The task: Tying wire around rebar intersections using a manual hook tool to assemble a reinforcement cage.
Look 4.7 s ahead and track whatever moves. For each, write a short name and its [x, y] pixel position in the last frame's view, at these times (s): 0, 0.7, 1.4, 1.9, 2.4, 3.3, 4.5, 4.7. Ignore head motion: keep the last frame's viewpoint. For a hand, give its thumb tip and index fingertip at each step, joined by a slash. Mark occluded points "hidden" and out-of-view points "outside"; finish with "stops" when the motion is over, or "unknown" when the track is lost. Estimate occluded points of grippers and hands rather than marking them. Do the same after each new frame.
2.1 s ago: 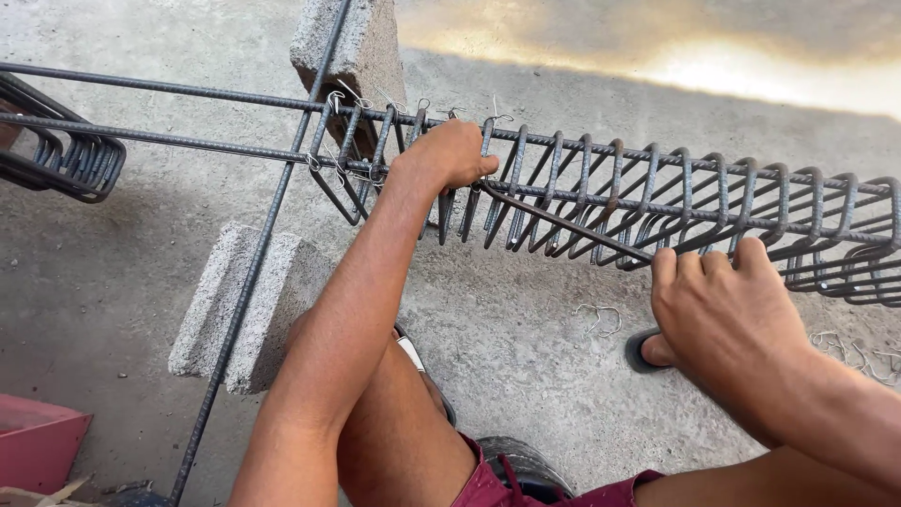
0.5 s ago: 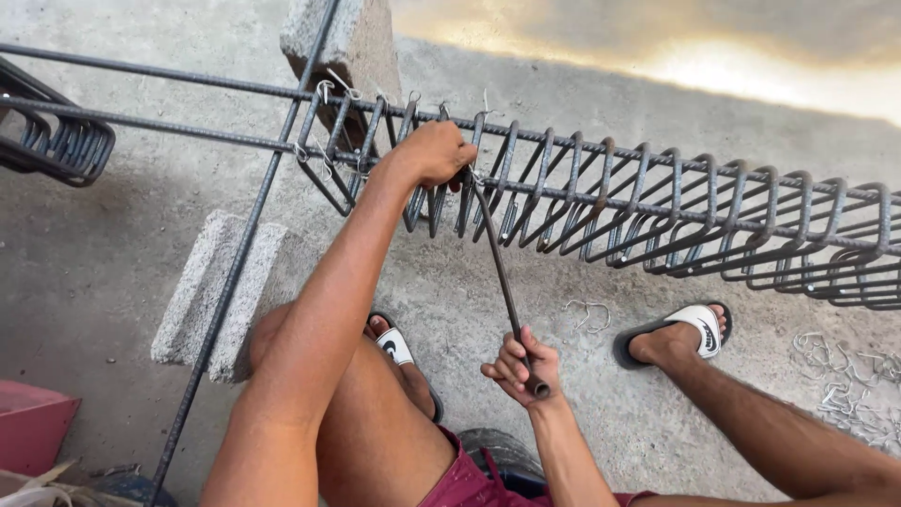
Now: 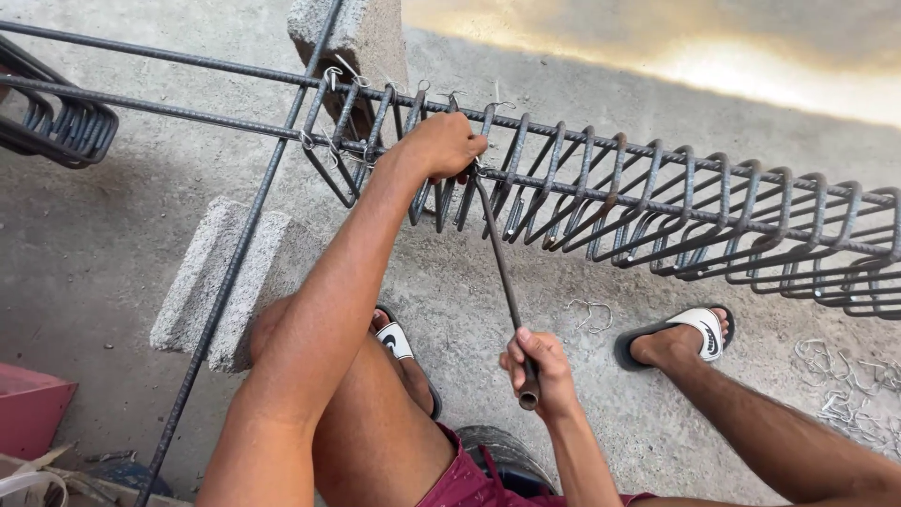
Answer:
metal rebar tying hook tool: [507, 286] [518, 285] [514, 280] [491, 318] [504, 300] [465, 251] [491, 278] [489, 281]
left hand: [482, 146]/[461, 174] [488, 147]/[470, 162] [473, 146]/[463, 158] [487, 141]/[469, 151] [424, 120]/[411, 134] [420, 124]/[406, 136] [404, 104]/[390, 113] [402, 89]/[393, 98]
right hand: [530, 327]/[526, 359] [545, 329]/[538, 361] [543, 325]/[538, 353] [522, 360]/[535, 389] [534, 343]/[543, 380] [482, 271]/[470, 307] [501, 326]/[497, 367] [496, 329]/[497, 368]

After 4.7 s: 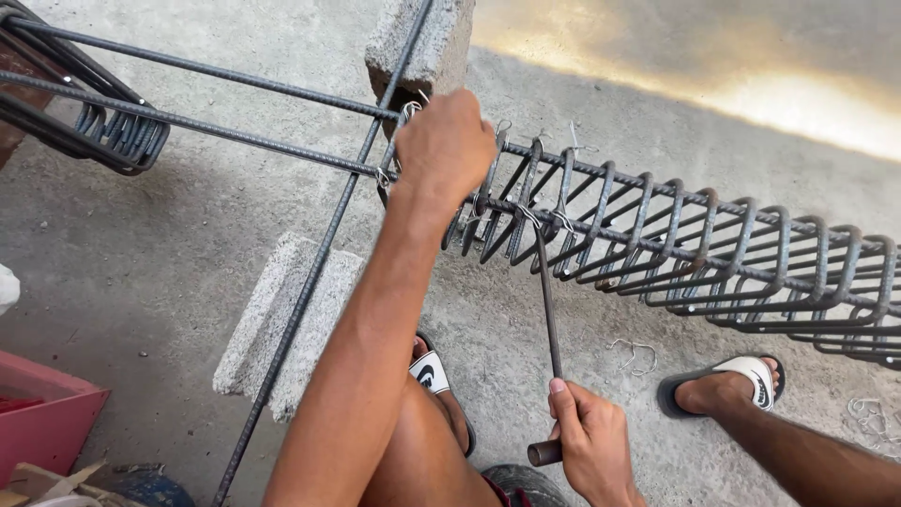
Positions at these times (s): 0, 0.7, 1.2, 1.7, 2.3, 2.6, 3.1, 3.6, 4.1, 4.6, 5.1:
metal rebar tying hook tool: [550, 331] [557, 355] [542, 229] [547, 222] [530, 215] [529, 215] [528, 214] [535, 216] [542, 218] [630, 266] [667, 266]
left hand: [484, 125]/[471, 133] [466, 101]/[455, 111] [471, 103]/[462, 101] [486, 100]/[477, 98] [491, 100]/[483, 96] [496, 103]/[488, 100] [518, 119]/[513, 119] [515, 124]/[509, 125] [514, 119]/[510, 122] [514, 123]/[510, 122] [581, 243]/[622, 184]
right hand: [558, 385]/[555, 424] [567, 416]/[561, 439] [535, 274]/[515, 307] [535, 268]/[513, 300] [522, 259]/[503, 292] [520, 260]/[502, 293] [518, 260]/[498, 291] [515, 263]/[496, 295] [528, 270]/[510, 303] [611, 334]/[588, 355] [657, 324]/[630, 360]

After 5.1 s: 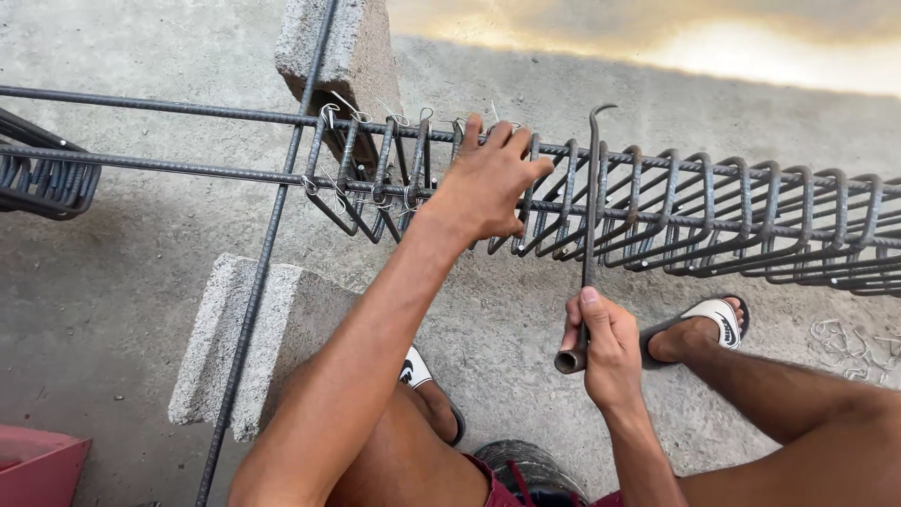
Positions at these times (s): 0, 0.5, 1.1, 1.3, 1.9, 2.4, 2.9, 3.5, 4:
metal rebar tying hook tool: [590, 237] [596, 260] [526, 218] [543, 215] [534, 216] [535, 215] [529, 213] [544, 213] [568, 218]
left hand: [515, 226]/[543, 163] [520, 237]/[524, 186] [517, 231]/[523, 135] [518, 234]/[521, 135] [518, 232]/[524, 134] [523, 233]/[527, 138] [525, 226]/[528, 141] [518, 222]/[525, 139] [504, 171]/[515, 126]
right hand: [589, 293]/[570, 332] [593, 312]/[578, 350] [524, 261]/[509, 295] [540, 256]/[524, 287] [529, 260]/[513, 291] [530, 257]/[516, 289] [529, 255]/[517, 287] [539, 254]/[524, 286] [573, 257]/[557, 292]

